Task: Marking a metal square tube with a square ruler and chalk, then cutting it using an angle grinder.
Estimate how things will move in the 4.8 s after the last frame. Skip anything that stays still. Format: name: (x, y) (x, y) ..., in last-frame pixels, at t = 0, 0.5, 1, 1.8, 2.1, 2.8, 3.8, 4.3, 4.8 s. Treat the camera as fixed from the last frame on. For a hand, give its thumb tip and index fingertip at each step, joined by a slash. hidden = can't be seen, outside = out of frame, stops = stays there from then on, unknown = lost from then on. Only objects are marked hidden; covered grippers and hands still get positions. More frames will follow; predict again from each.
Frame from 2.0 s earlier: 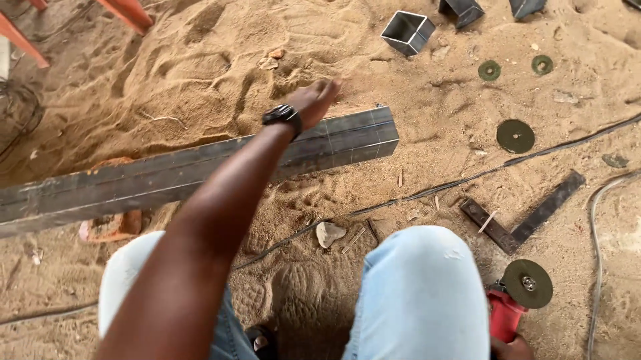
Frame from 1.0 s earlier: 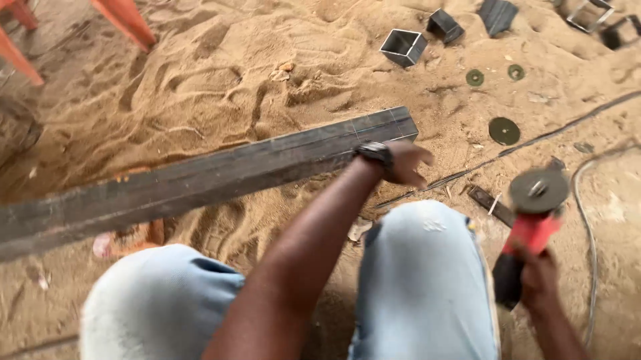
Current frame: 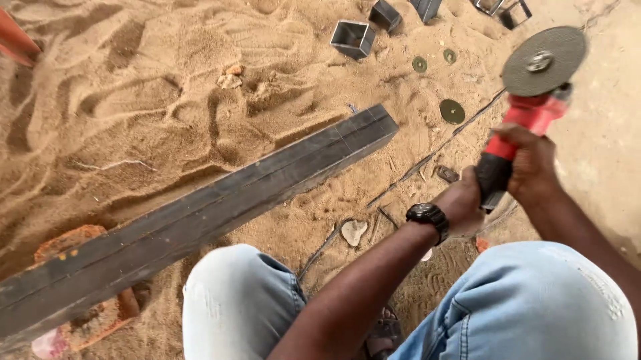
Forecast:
red and black angle grinder: (523, 122) (522, 98) (498, 97) (431, 147) (430, 146) (429, 144) (428, 142) stops
left hand: (470, 212)/(474, 173) (484, 189)/(475, 160) (491, 189)/(486, 152) (425, 141)/(434, 144) (426, 139)/(435, 142) (424, 139)/(434, 143) (422, 135)/(430, 143) (422, 135)/(430, 146) (422, 132)/(431, 140)
right hand: (502, 129)/(504, 124) (504, 109)/(503, 106) (478, 114)/(493, 100) (429, 150)/(434, 147) (429, 150)/(434, 148) (429, 149)/(435, 147) (430, 150)/(437, 142) (430, 148)/(439, 143) (427, 147)/(434, 146)

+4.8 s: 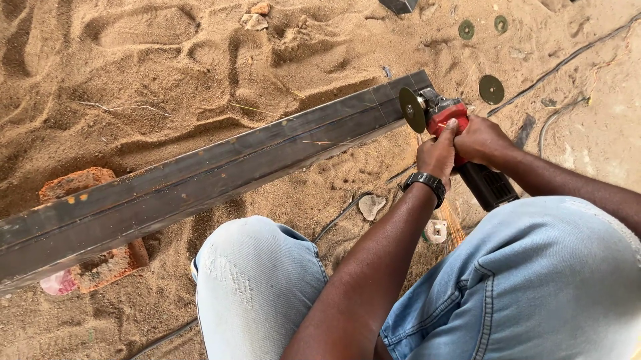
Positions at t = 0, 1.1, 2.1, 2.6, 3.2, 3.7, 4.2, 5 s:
red and black angle grinder: (454, 130) (452, 124) (451, 120) (452, 117) (451, 114) (449, 112) (446, 110) (443, 105)
left hand: (452, 123)/(458, 133) (449, 117)/(450, 129) (448, 111)/(451, 124) (449, 108)/(449, 122) (449, 104)/(450, 118) (447, 100)/(447, 109) (443, 100)/(441, 107) (441, 97)/(440, 106)
right hand: (453, 140)/(460, 140) (452, 133)/(458, 135) (448, 128)/(454, 130) (447, 128)/(456, 128) (449, 124)/(455, 126) (445, 122)/(453, 125) (443, 118)/(452, 122) (440, 116)/(448, 118)

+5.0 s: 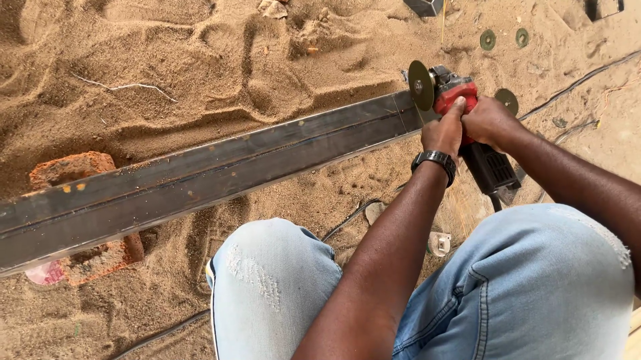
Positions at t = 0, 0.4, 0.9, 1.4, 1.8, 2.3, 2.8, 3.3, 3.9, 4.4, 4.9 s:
red and black angle grinder: (461, 111) (460, 109) (467, 124) (472, 132) (470, 133) (464, 127) (469, 131) (467, 128) (466, 124) (462, 126) (456, 126)
left hand: (460, 102)/(457, 111) (459, 99)/(454, 105) (466, 114)/(464, 130) (470, 125)/(468, 139) (468, 124)/(463, 140) (463, 118)/(461, 133) (467, 122)/(463, 138) (469, 119)/(459, 139) (466, 115)/(454, 134) (462, 118)/(453, 135) (459, 115)/(450, 128)
right hand: (456, 121)/(463, 124) (457, 117)/(465, 122) (463, 130)/(472, 139) (468, 142)/(477, 149) (465, 146)/(475, 149) (458, 140)/(468, 144) (465, 138)/(472, 144) (466, 143)/(477, 148) (460, 137)/(470, 143) (458, 138)/(468, 143) (452, 136)/(463, 141)

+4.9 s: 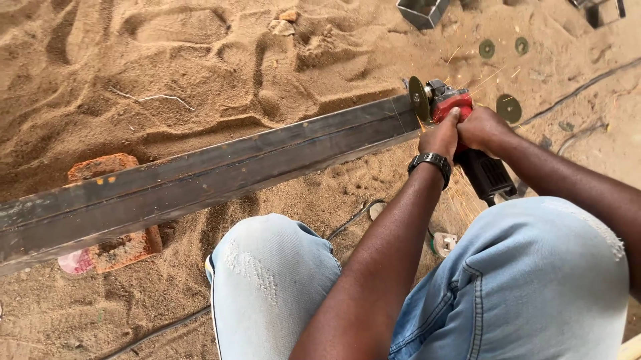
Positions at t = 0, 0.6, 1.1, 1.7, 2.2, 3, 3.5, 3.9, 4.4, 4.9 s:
red and black angle grinder: (457, 120) (458, 121) (456, 118) (456, 118) (454, 122) (458, 119) (455, 121) (455, 119) (467, 122) (471, 142)
left hand: (457, 109)/(452, 123) (457, 114)/(451, 132) (455, 109)/(446, 125) (456, 108)/(445, 126) (453, 116)/(450, 132) (456, 111)/(453, 130) (455, 111)/(447, 130) (452, 111)/(445, 131) (467, 114)/(462, 134) (479, 133)/(469, 140)
right hand: (454, 130)/(465, 135) (455, 133)/(466, 138) (453, 127)/(463, 134) (452, 129)/(462, 134) (451, 134)/(460, 140) (457, 126)/(465, 132) (455, 126)/(464, 132) (452, 128)/(463, 130) (463, 125)/(472, 125) (468, 143)/(471, 142)

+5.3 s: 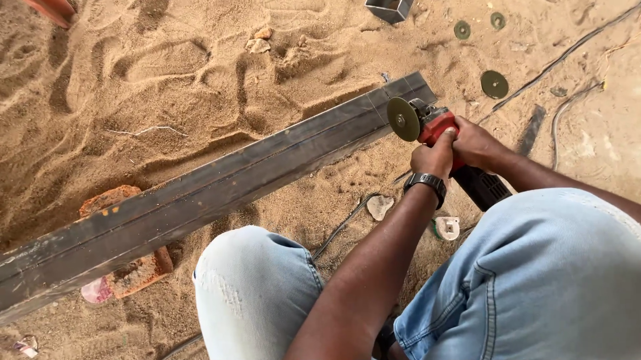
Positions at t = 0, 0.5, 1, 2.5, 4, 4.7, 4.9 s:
red and black angle grinder: (446, 139) (441, 138) (440, 136) (438, 127) (433, 118) stops
left hand: (450, 131)/(440, 144) (447, 129)/(436, 146) (445, 127)/(437, 141) (442, 117)/(426, 129) (433, 109)/(424, 122) stops
right hand: (442, 143)/(443, 127) (440, 141)/(441, 126) (441, 138)/(441, 126) (436, 131)/(434, 118) (430, 121)/(432, 110) stops

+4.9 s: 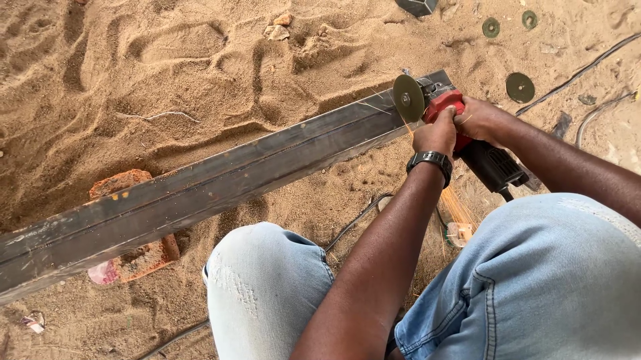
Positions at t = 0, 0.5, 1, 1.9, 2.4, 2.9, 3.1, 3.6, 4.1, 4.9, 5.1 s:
red and black angle grinder: (452, 118) (449, 116) (447, 112) (445, 109) (445, 109) (454, 117) (458, 121) (461, 128) (460, 124) stops
left hand: (451, 109)/(439, 121) (449, 105)/(434, 116) (446, 101)/(434, 114) (445, 98)/(431, 112) (444, 96)/(433, 109) (454, 106)/(436, 118) (459, 112)/(444, 125) (464, 119)/(448, 130) (460, 116)/(446, 128) stops
right hand: (447, 119)/(450, 111) (446, 117)/(447, 108) (443, 116)/(448, 105) (441, 111)/(447, 104) (440, 107)/(441, 105) (449, 118)/(452, 112) (453, 126)/(456, 115) (456, 132)/(459, 119) (453, 129)/(458, 120) stops

